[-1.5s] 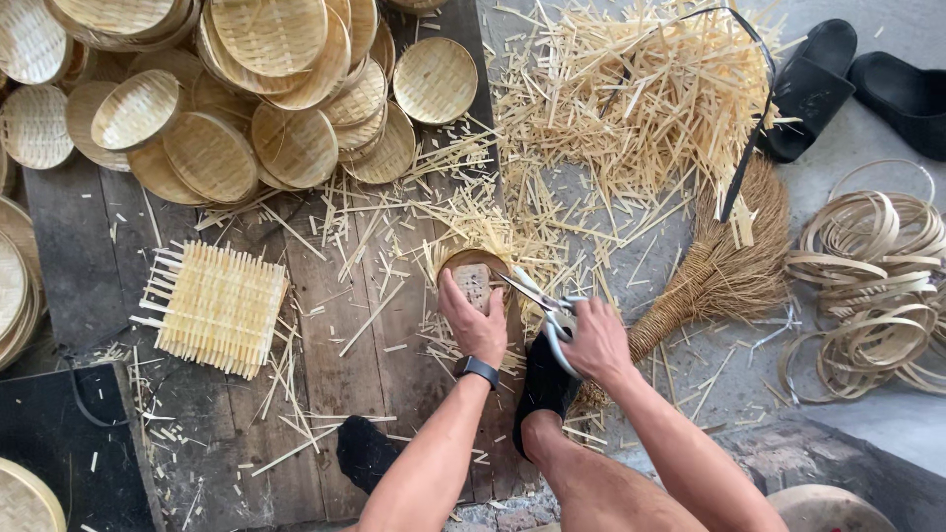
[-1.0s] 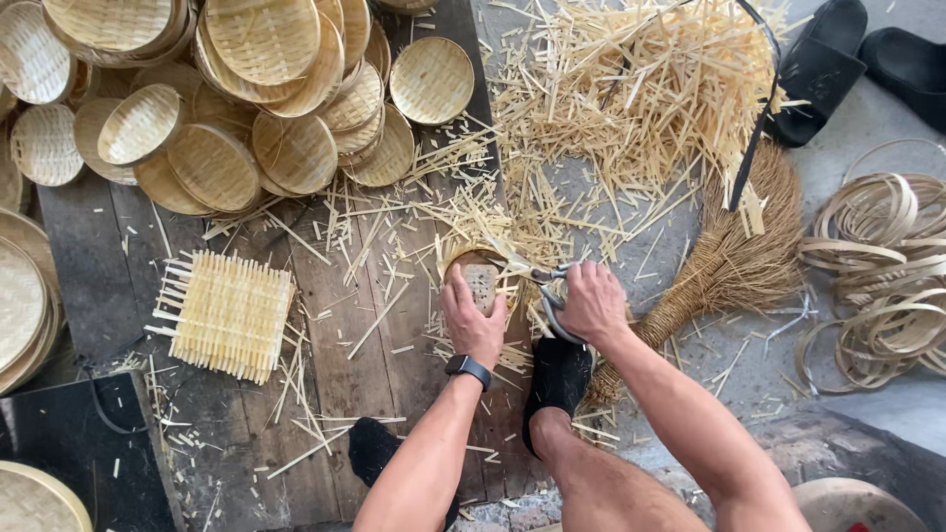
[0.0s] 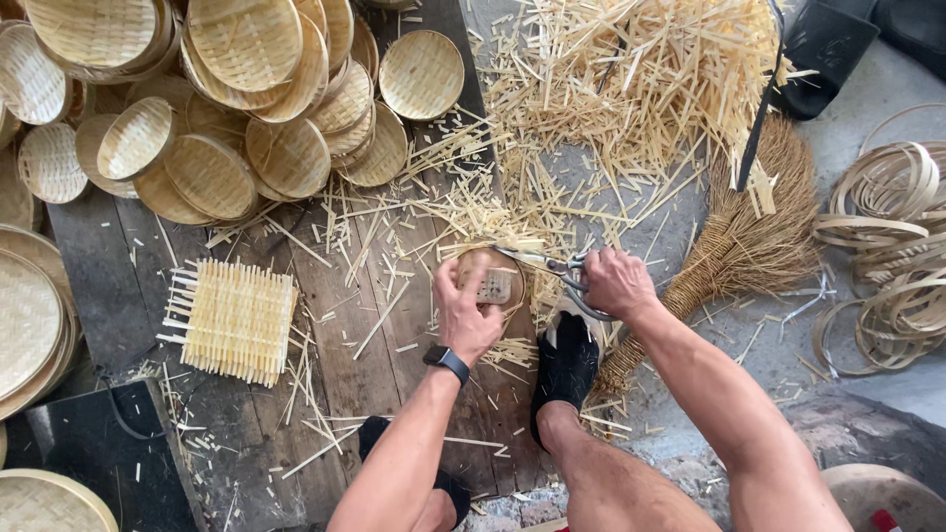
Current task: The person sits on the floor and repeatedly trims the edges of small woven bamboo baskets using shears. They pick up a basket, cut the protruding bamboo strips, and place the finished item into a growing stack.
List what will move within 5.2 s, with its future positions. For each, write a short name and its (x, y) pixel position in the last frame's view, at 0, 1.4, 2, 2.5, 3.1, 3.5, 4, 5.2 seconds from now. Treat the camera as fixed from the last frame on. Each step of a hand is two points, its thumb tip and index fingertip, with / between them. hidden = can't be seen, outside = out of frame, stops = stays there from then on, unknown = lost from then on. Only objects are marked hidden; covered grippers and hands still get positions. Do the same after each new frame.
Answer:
metal shears: (559, 269) (549, 265) (549, 263) (543, 260) (549, 270) (590, 246) (560, 272) (596, 228)
small woven bamboo basket: (488, 276) (486, 276) (489, 279) (484, 279) (476, 287) (477, 290) (480, 288) (486, 296)
left hand: (489, 308)/(484, 256) (507, 306)/(484, 247) (496, 305)/(487, 255) (483, 305)/(500, 263) (492, 317)/(498, 295) (500, 319)/(498, 304) (502, 309)/(491, 286) (445, 301)/(457, 296)
right hand: (588, 276)/(600, 266) (563, 281)/(592, 259) (563, 283)/(592, 258) (562, 279)/(583, 257) (578, 277)/(586, 272) (579, 263)/(611, 263) (580, 277)/(595, 277) (522, 297)/(521, 302)

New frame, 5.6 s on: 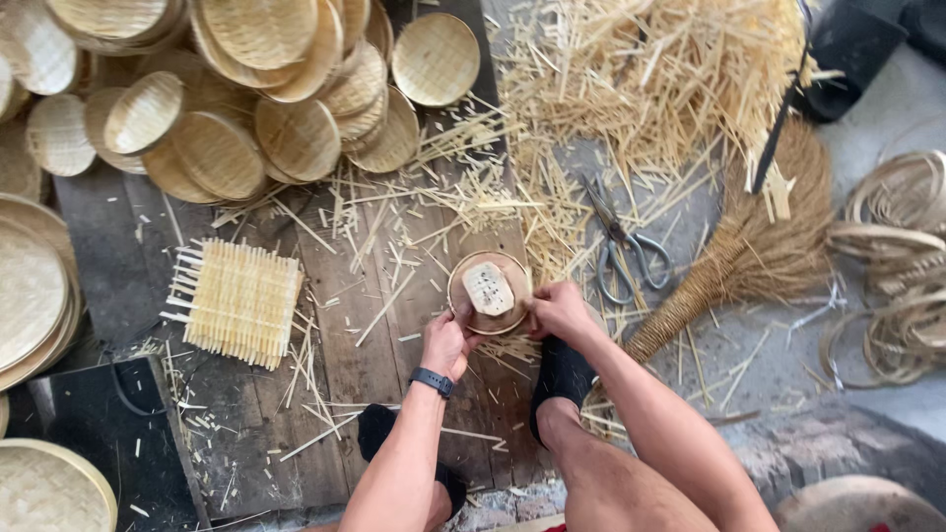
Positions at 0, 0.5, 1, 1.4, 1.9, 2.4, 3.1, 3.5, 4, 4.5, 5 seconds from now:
round wooden mold with block handle: (488, 290) (509, 295) (515, 290) (514, 297) (471, 280) (458, 276) (458, 276) hidden hidden hidden hidden
small woven bamboo basket: (489, 294) (495, 272) (405, 267) (182, 90) stops
woven bamboo mat basket piece: (239, 301) (239, 301) (239, 301) (239, 301) (239, 301) (211, 294) (132, 291) (473, 295) (470, 287) (470, 278) (483, 280)
left hand: (464, 305)/(474, 303) (485, 274)/(483, 258) (354, 238)/(379, 261) (310, 168)/(317, 172) (450, 278)/(444, 271) (218, 317)/(213, 307) (146, 324)/(136, 315) (476, 370)/(486, 352) (438, 304)/(431, 290) (428, 298)/(422, 285) (379, 271)/(362, 262)
right hand: (525, 300)/(528, 312) (505, 289)/(511, 280) (545, 281)/(526, 271) (540, 284)/(526, 280) (506, 270)/(502, 265) (532, 271)/(527, 275) (530, 263)/(524, 264) (507, 274)/(503, 269) (501, 281)/(511, 271) (546, 259)/(564, 246) (900, 313)/outside

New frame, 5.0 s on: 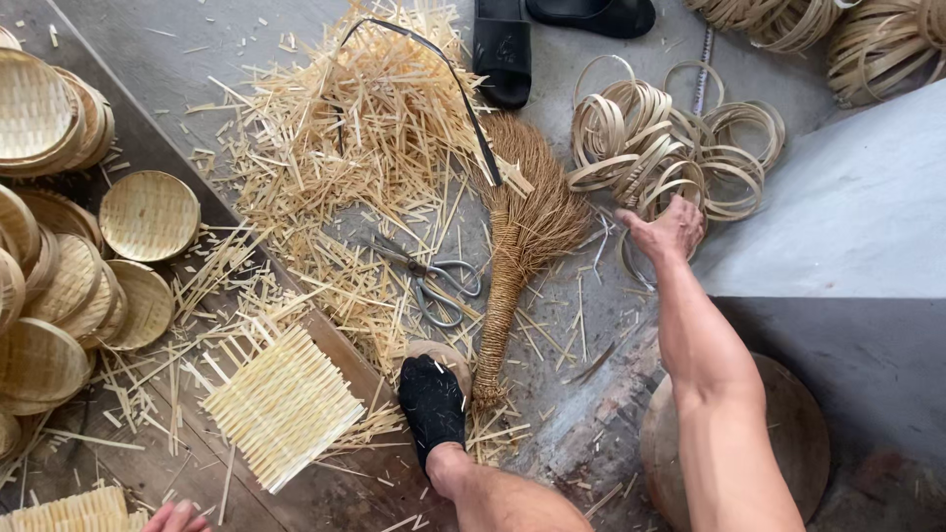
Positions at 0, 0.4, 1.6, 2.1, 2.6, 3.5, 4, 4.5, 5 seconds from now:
thin bamboo ring: (662, 236) (647, 247) (320, 420) outside (232, 510) (238, 453) (298, 402) (298, 399) (315, 387)
left hand: (206, 463)/(188, 465) (195, 474)/(176, 478) (327, 435)/(345, 430) outside (124, 527)/(186, 517) (179, 465)/(200, 475) (263, 425)/(254, 421) (266, 420)/(259, 422) (284, 407)/(276, 407)
right hand: (626, 215)/(675, 198) (610, 255)/(605, 260) (354, 479)/(339, 448) outside (219, 469)/(218, 437) (262, 413)/(287, 426) (319, 374)/(320, 361) (319, 374)/(322, 359) (337, 362)/(337, 348)

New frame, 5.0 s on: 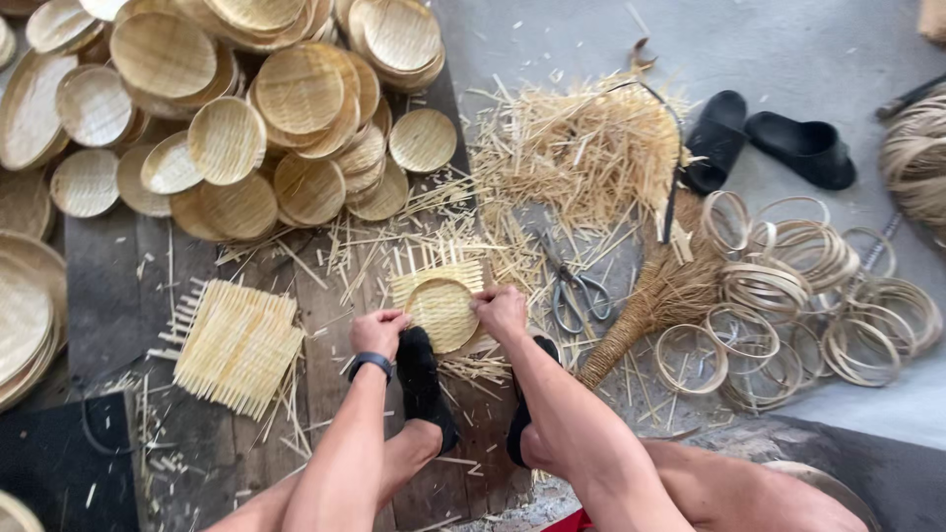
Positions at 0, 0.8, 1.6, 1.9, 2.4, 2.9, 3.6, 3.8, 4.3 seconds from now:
metal shears: (569, 284) (569, 284) (569, 284) (569, 284) (569, 284) (569, 284) (569, 284) (566, 297) (561, 319)
round wooden mold with block handle: hidden hidden hidden hidden hidden hidden (431, 322) (433, 335) (453, 327)
woven bamboo mat basket piece: (440, 307) (461, 298) (466, 309) (471, 309) (464, 314) (461, 321) (442, 338) (447, 350) (458, 342)
thin bamboo ring: (440, 315) (458, 311) (464, 313) (470, 314) (464, 315) (462, 321) (431, 325) (429, 338) (450, 330)
left hand: (406, 318)/(399, 315) (444, 289)/(440, 276) (457, 277)/(452, 279) (464, 278)/(457, 276) (452, 276)/(455, 279) (456, 279)/(454, 284) (437, 344)/(428, 332) (452, 347)/(414, 311) (462, 338)/(462, 306)
right hand: (473, 303)/(477, 295) (454, 331)/(463, 359) (461, 344)/(462, 361) (465, 345)/(464, 361) (486, 312)/(488, 328) (477, 290)/(487, 299) (574, 308)/(581, 304) (559, 329)/(579, 306) (553, 350)/(558, 343)

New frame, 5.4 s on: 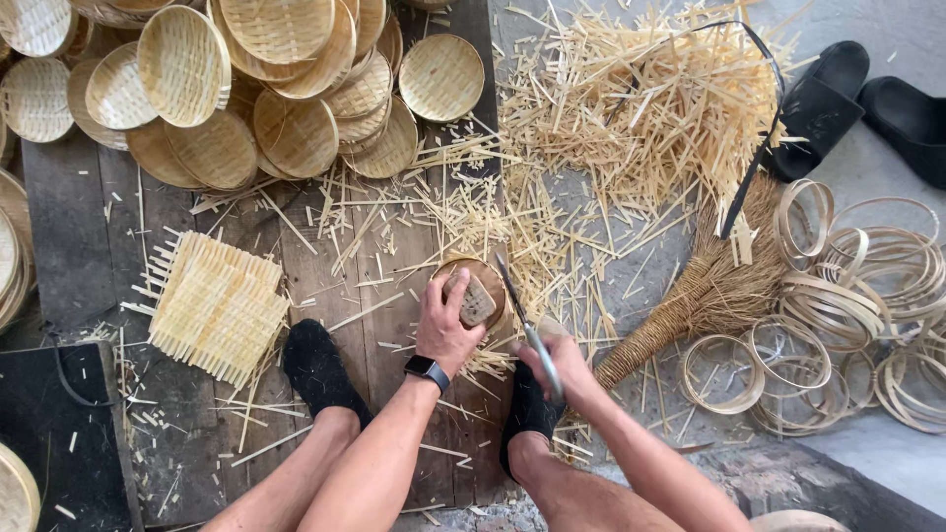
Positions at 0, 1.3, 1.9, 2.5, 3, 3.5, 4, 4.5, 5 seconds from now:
metal shears: (532, 337) (561, 288) (543, 280) (548, 291) (542, 280) (537, 293) (532, 284) (565, 305) (540, 278)
woven bamboo mat basket piece: (470, 300) (462, 293) (463, 288) (465, 276) (473, 285) (474, 285) (473, 289) (486, 286) (467, 290)
left hand: (479, 326)/(466, 271) (477, 317)/(466, 267) (477, 316)/(476, 281) (493, 300)/(465, 270) (485, 319)/(476, 281) (478, 323)/(483, 286) (484, 319)/(455, 267) (485, 315)/(469, 264) (467, 319)/(478, 267)
right hand: (518, 344)/(533, 364) (571, 302)/(598, 289) (554, 298)/(581, 281) (556, 308)/(586, 292) (557, 301)/(584, 278) (554, 302)/(574, 285) (551, 297)/(567, 282) (575, 298)/(589, 282) (566, 290)/(582, 279)

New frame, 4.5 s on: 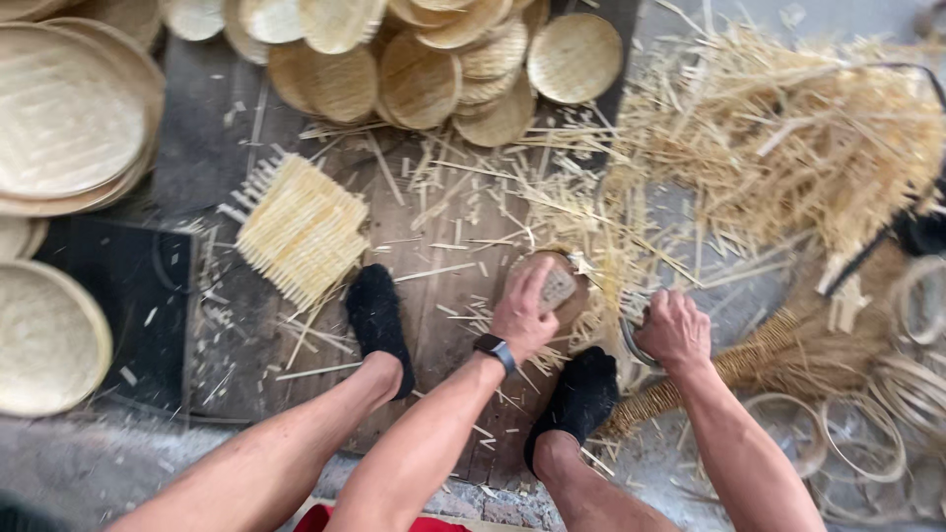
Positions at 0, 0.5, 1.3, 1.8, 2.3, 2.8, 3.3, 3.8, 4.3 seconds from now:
metal shears: (633, 322) (612, 289) (690, 270) (725, 289) stops
round wooden mold with block handle: (550, 287) (539, 284) (541, 286) (537, 310) (559, 285) (566, 281) (594, 315) (624, 316) (561, 282)
woven bamboo mat basket piece: (553, 284) (549, 282) (558, 285) (554, 311) (581, 297) (589, 295) (593, 317) outside outside
thin bamboo ring: (550, 288) (549, 285) (558, 285) (554, 311) (581, 297) (589, 295) (593, 317) outside outside
left hand: (548, 312)/(546, 258) (528, 312)/(555, 263) (549, 288)/(530, 255) (521, 281)/(514, 273) (517, 285)/(525, 278) (532, 282)/(532, 270) (557, 270)/(567, 259) outside (546, 258)/(540, 250)
right hand: (640, 318)/(658, 305) (633, 307)/(651, 300) (651, 309)/(696, 295) (573, 294)/(574, 295) (592, 314)/(589, 316) (607, 305)/(596, 319) (585, 323)/(593, 306) (637, 325)/(612, 319) (614, 283)/(599, 267)

